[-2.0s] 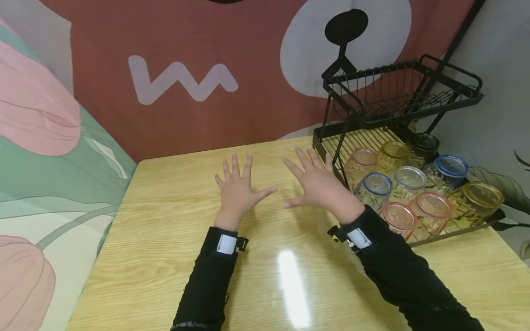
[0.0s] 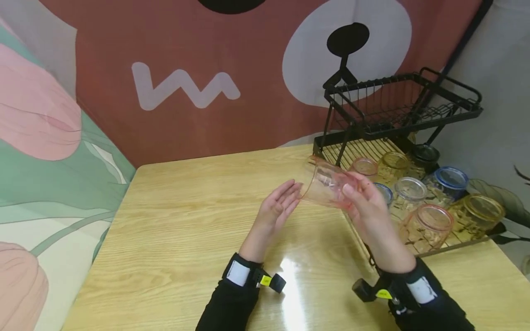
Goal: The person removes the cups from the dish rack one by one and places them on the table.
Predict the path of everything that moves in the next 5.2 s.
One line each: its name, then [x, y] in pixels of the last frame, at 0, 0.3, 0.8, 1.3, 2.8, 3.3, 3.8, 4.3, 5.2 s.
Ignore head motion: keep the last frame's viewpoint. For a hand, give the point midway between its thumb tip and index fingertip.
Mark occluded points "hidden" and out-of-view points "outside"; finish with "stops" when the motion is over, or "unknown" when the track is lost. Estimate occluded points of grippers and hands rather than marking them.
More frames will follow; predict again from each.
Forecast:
small pink translucent cup: [330, 186] [291, 191] [262, 188] [197, 183] [189, 182] stops
blue translucent cup: [383, 196] [383, 196] [383, 196] [370, 207] [367, 206] [372, 199] [363, 182] [331, 185] [299, 199]
left hand: [290, 190] [287, 186] [264, 184] [198, 178] [190, 179] [179, 180] [195, 175] [251, 179] [299, 198]
right hand: [344, 181] [315, 187] [319, 183] [358, 184] [365, 199] [377, 189] [372, 174] [346, 178] [313, 198]

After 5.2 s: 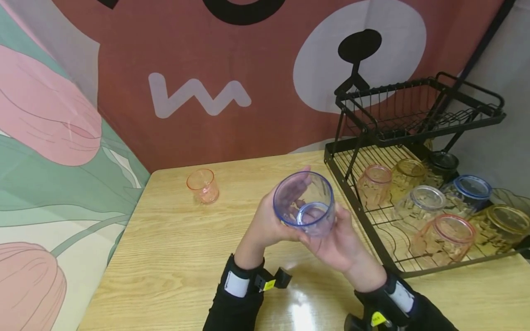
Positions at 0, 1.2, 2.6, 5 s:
blue translucent cup: [306, 204] [276, 201] [194, 209] [194, 206]
wide pink translucent cup: [445, 239] [445, 239] [436, 237] [309, 216]
left hand: [308, 204] [283, 203] [196, 206] [313, 220]
right hand: [323, 204] [341, 193] [445, 210] unknown

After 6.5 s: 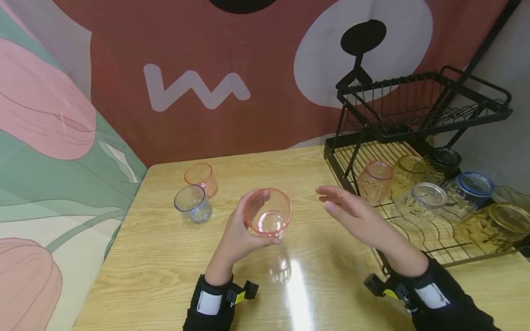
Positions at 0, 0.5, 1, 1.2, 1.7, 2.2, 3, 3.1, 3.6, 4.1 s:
wide pink translucent cup: [268, 214] [218, 225] [184, 239] stops
pink translucent cup: [374, 181] [373, 182] [372, 183] [372, 183] [371, 182] [371, 184] [375, 185] [379, 182] [394, 176] [367, 187]
left hand: [274, 217] [224, 225] [190, 236] [186, 234] [188, 230] [187, 233] [183, 233] [179, 232] [158, 218] [200, 204]
right hand: [324, 195] [369, 165] [374, 162] [373, 162] [370, 169] [365, 174] [373, 176] [379, 174] [401, 164] [372, 173]

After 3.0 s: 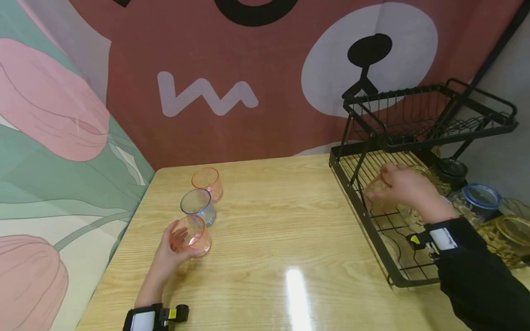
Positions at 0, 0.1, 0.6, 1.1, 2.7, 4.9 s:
pink translucent cup: [380, 193] [384, 190] [399, 184] [372, 193] [309, 214] [230, 184]
left hand: [189, 235] [186, 234] [166, 219] [209, 206] [314, 219] [238, 187]
right hand: [378, 184] [384, 182] [406, 173] [377, 180] [321, 204] unknown

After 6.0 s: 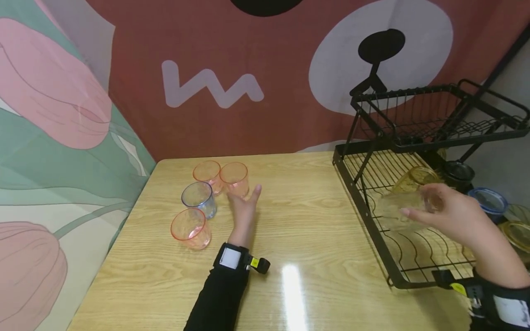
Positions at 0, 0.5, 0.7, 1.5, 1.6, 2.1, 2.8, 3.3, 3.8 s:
clear colorless cup: [406, 209] [360, 205] [344, 208] [305, 209] [297, 204] [244, 198] [232, 199] stops
yellow translucent cup: [416, 183] [416, 183] [416, 183] [416, 183] [416, 183] [416, 183] [407, 189] [406, 189] [403, 187]
left hand: [245, 188] [298, 201] [312, 211] [309, 213] [301, 208] [251, 200] [235, 204] [232, 205] [230, 204]
right hand: [413, 201] [376, 194] [360, 193] [327, 196] [335, 193] [389, 174] [418, 172] [417, 170] [411, 178]

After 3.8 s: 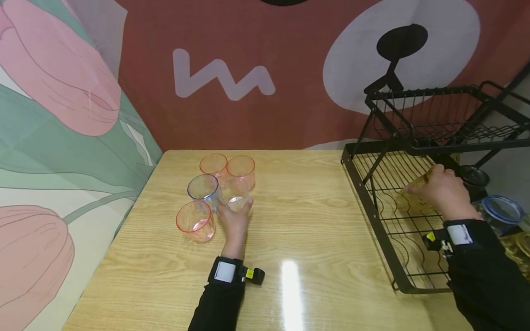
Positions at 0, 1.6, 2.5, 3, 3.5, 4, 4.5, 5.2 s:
yellow translucent cup: [417, 191] [380, 201] [335, 216] [329, 221] [320, 223] [266, 221] [243, 225] [232, 226]
left hand: [236, 199] [302, 219] [328, 217] [330, 223] [320, 223] [269, 223] [244, 226] [234, 230]
right hand: [424, 181] [387, 183] unknown

